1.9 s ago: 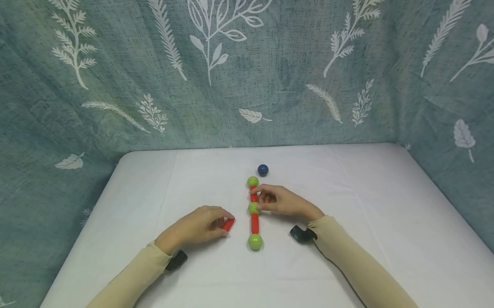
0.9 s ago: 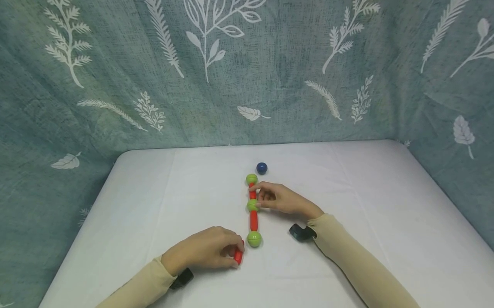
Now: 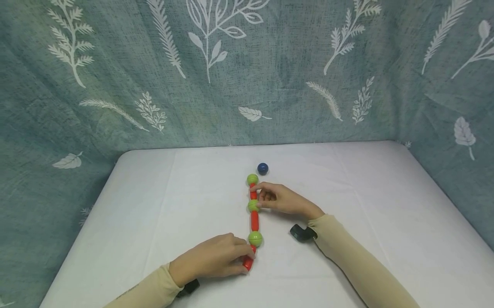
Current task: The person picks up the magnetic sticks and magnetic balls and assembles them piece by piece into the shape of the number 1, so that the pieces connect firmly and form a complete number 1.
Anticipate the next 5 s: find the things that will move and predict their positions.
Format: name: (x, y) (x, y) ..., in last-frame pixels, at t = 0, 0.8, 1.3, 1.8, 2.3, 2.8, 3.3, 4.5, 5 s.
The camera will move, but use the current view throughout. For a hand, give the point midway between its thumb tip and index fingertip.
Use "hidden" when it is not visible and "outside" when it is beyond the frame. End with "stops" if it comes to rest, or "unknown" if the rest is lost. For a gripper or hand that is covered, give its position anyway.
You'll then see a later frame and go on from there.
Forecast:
red magnetic stick: (249, 260) (252, 259) (255, 259) (257, 260) (257, 258) (257, 257) (257, 255) (256, 246) (256, 247)
left hand: (256, 262) (261, 258) (264, 258) (265, 258) (265, 257) (266, 256) (265, 255) (264, 245) (264, 245)

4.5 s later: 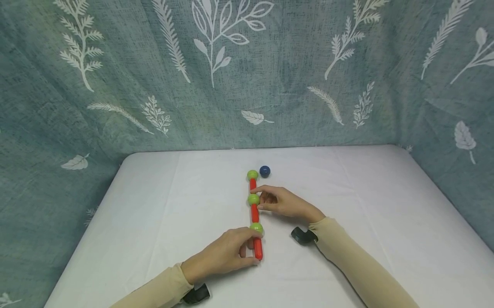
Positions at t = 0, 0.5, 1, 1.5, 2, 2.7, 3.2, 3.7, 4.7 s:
left hand: (266, 247) (266, 246) (264, 246) (265, 245) (264, 244) (264, 244) (264, 241) (263, 237) (270, 170)

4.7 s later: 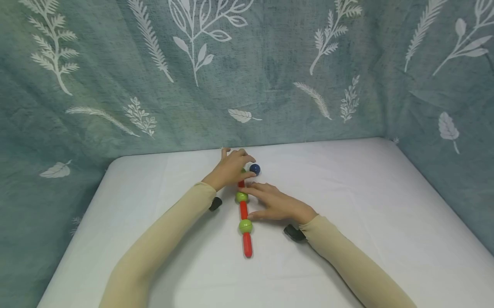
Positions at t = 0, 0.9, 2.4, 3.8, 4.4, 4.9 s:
blue magnetic ball: (255, 169) (254, 169) (223, 190) (232, 245) (235, 258) (236, 258)
left hand: (260, 168) (262, 169) (231, 189) (240, 243) (243, 255) (244, 256)
right hand: (250, 202) (250, 202) (250, 203) (248, 207) (249, 225) (248, 237)

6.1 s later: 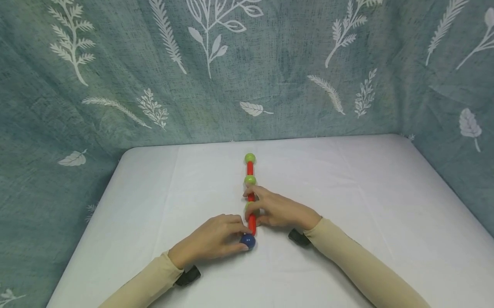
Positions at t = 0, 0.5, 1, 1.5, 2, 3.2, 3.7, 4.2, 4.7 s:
right hand: (258, 219) (259, 219) (256, 212) (256, 208) (256, 206) stops

